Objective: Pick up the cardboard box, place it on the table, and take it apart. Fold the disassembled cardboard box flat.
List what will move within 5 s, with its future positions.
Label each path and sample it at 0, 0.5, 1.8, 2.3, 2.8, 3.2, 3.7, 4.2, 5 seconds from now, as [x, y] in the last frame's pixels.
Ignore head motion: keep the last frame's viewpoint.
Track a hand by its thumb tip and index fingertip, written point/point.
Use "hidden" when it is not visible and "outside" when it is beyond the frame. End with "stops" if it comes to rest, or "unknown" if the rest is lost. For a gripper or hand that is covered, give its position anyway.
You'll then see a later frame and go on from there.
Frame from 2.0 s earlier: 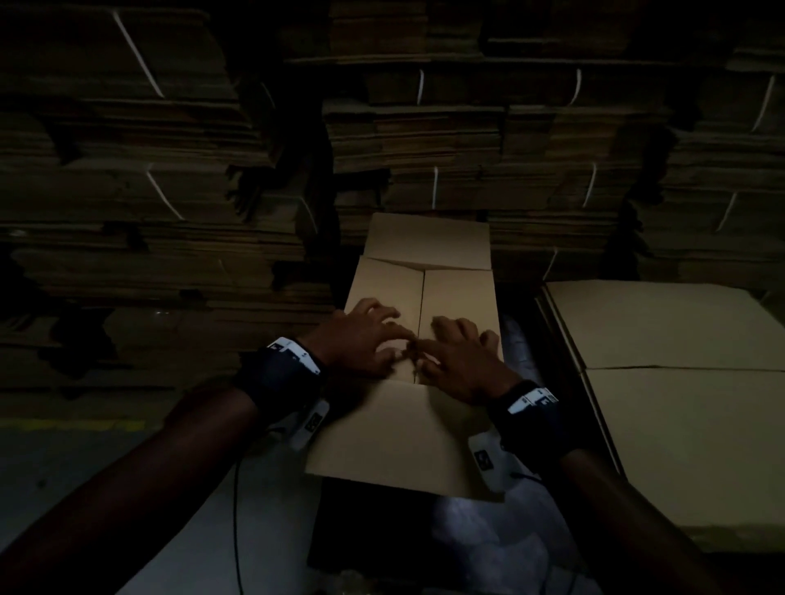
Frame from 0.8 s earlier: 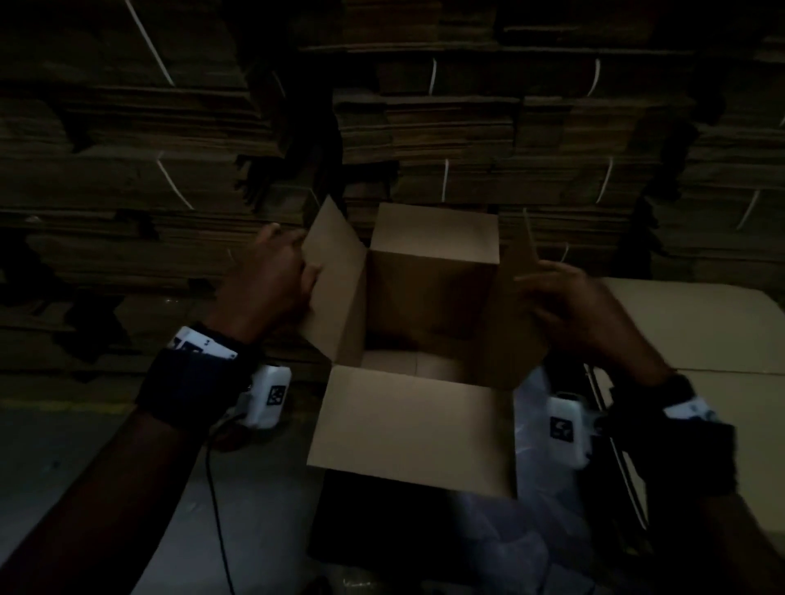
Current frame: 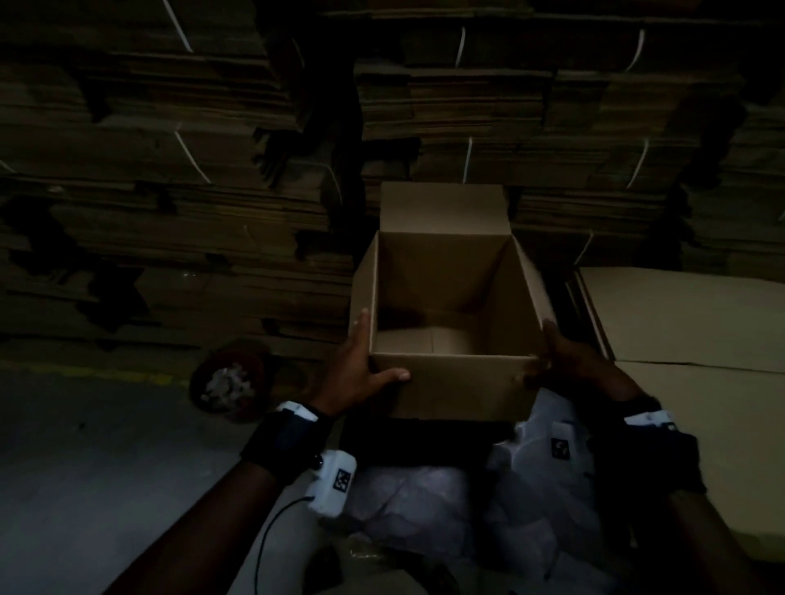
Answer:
brown cardboard box: [444, 313] [455, 317] [483, 297] [464, 319] [489, 310] [488, 331] [468, 357] stops
left hand: [411, 374]/[364, 307] [355, 379]/[310, 344] [426, 323]/[388, 285] [392, 305]/[387, 285] [394, 235]/[391, 200] [406, 258]/[401, 222] [408, 303]/[400, 274] [483, 400]/[469, 349] [482, 282]/[459, 252]
right hand: [519, 379]/[536, 318] [372, 358]/[387, 360] [525, 347]/[555, 322] [534, 348]/[518, 347] [607, 302]/[613, 276] [598, 292]/[594, 265] [548, 327]/[561, 303] [543, 322]/[563, 302] [541, 322]/[561, 299]

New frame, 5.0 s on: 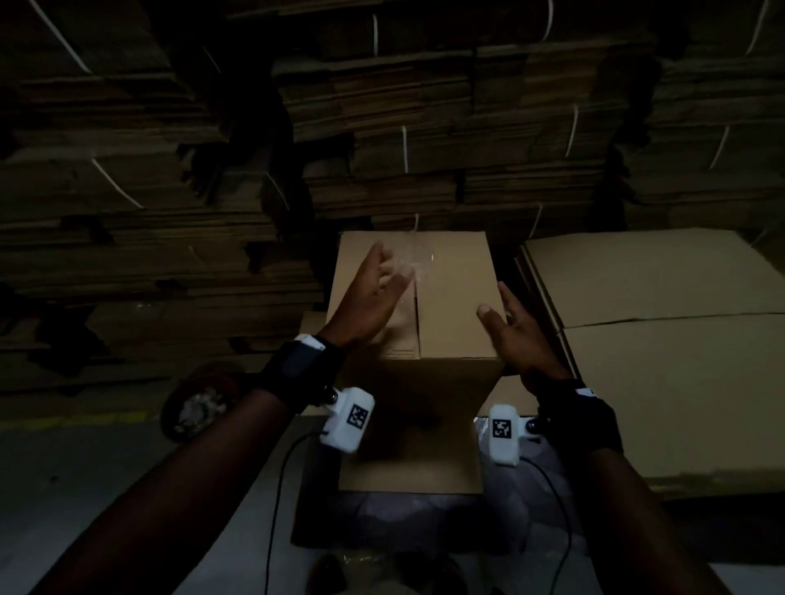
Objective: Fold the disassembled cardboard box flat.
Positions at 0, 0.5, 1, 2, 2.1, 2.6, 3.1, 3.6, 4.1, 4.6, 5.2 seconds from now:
strip of clear packing tape: [415, 261] [420, 260] [412, 243] [410, 213] [422, 216] [443, 238] [427, 203] [372, 268] [293, 395] [118, 429] [110, 369]
left hand: [410, 272]/[387, 244] [428, 312]/[414, 236] [400, 234]/[396, 234] [404, 219]/[396, 231] [412, 214]/[407, 225] [426, 251]/[431, 235] [433, 212]/[420, 206] [388, 261]/[387, 272] [283, 384]/[290, 386] [147, 417]/[137, 417] [121, 371]/[114, 362]
right hand: [477, 302]/[497, 277] [481, 303]/[499, 278] [481, 304]/[499, 279] [476, 304]/[488, 279] [475, 303]/[488, 280] [477, 304]/[487, 280] [476, 304]/[486, 282] [476, 304]/[483, 278] [368, 351]/[358, 340] [179, 383]/[173, 381] [141, 358]/[142, 357]

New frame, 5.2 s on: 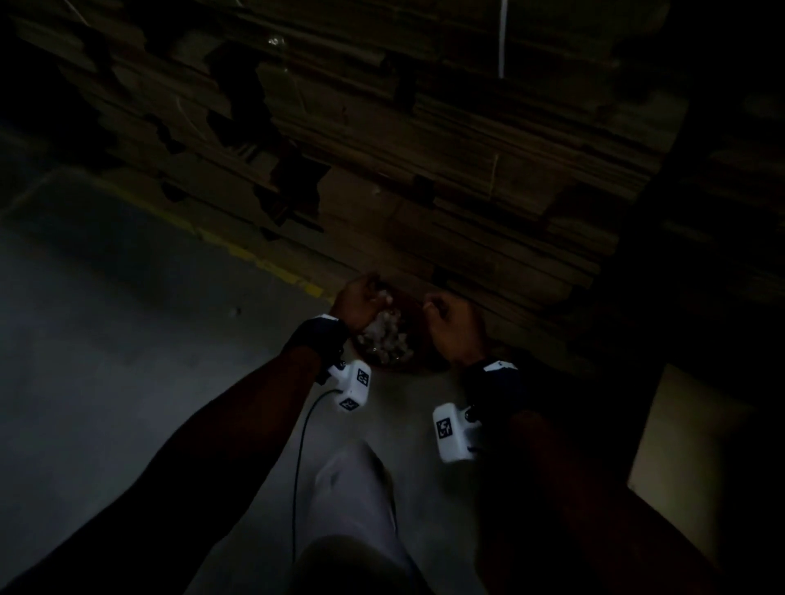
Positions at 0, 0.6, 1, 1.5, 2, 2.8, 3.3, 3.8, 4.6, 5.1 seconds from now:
brown cardboard box: [718, 478] [718, 478] [718, 478] [718, 478] [718, 478] outside [765, 447] [760, 456] [757, 457] [734, 424]
left hand: [387, 302]/[377, 281] [448, 348]/[447, 333] outside outside outside outside outside unknown
right hand: [427, 308]/[423, 303] [527, 354]/[529, 331] outside outside outside unknown

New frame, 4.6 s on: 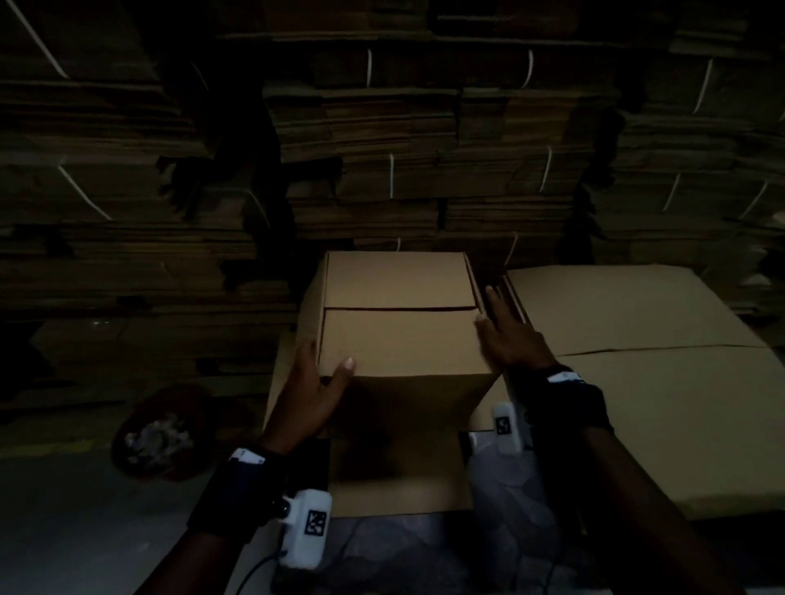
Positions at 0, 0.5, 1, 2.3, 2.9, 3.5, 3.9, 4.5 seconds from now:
brown cardboard box: [399, 368] [384, 357] [405, 350] [408, 341] [417, 340] [428, 322] [401, 336] [390, 351]
left hand: [353, 357]/[318, 331] [314, 319]/[291, 305] [406, 332]/[407, 321] [358, 348]/[308, 316] [382, 378]/[333, 314] [322, 415]/[286, 391] [349, 368]/[328, 343] [362, 335]/[333, 315]
right hand: [477, 314]/[487, 284] [484, 355]/[483, 321] [436, 383]/[441, 369] [506, 339]/[531, 325] [466, 379]/[486, 324] [345, 374]/[344, 367] [445, 336]/[421, 330] [506, 300]/[502, 290]

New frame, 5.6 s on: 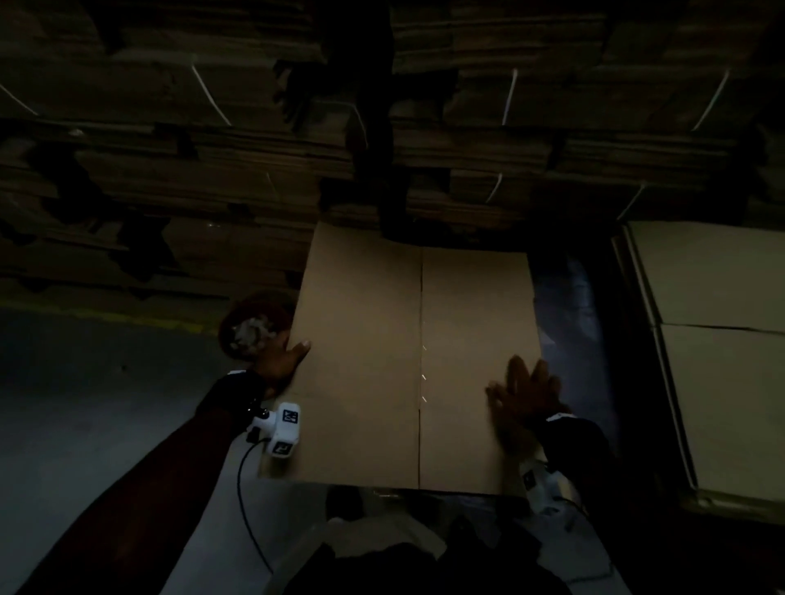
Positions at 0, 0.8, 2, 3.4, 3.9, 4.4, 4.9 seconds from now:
brown cardboard box: [411, 366] [410, 359] outside [779, 362] [771, 355] [783, 373] outside
left hand: [313, 338]/[303, 335] [314, 331]/[310, 302] outside [780, 234]/[725, 236] outside/[739, 256] [751, 249]/[719, 261] [710, 288]/[687, 317]
right hand: [489, 383]/[518, 359] [514, 370]/[529, 371] outside outside outside outside outside

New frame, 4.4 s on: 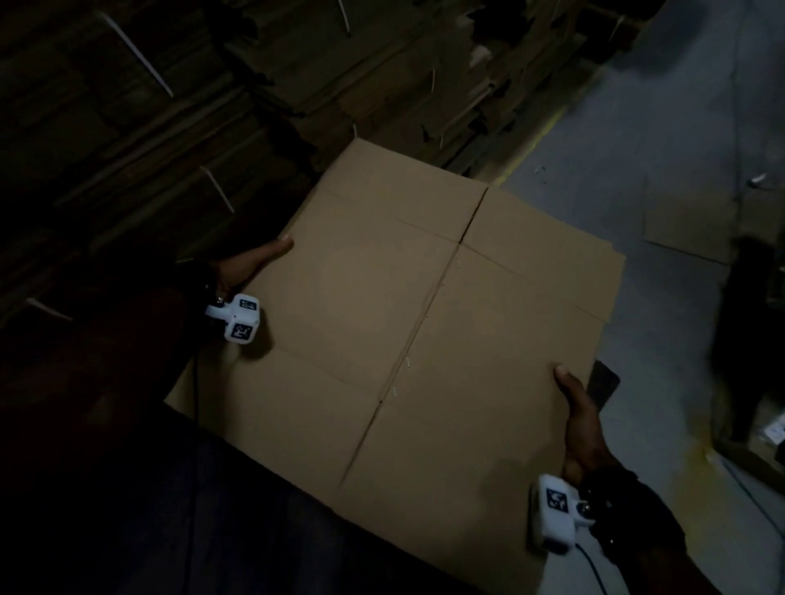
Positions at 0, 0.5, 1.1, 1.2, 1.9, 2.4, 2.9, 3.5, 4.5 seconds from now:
brown cardboard box: [411, 337] [450, 371] [470, 391] [474, 396] [504, 401] [519, 414] [481, 551] outside hidden
stack of flattened cardboard boxes: hidden hidden hidden hidden [274, 343] [275, 387] [445, 298] hidden hidden
left hand: [294, 241]/[289, 264] [289, 330]/[309, 360] [301, 369]/[319, 390] [314, 382]/[328, 400] [324, 443]/[364, 449] [338, 488]/[376, 476] outside unknown
right hand: [557, 369]/[519, 370] [584, 334]/[552, 351] [596, 330]/[574, 341] [601, 329]/[585, 339] [626, 274]/[583, 284] [609, 291]/[588, 310] [512, 344]/[492, 364] outside unknown

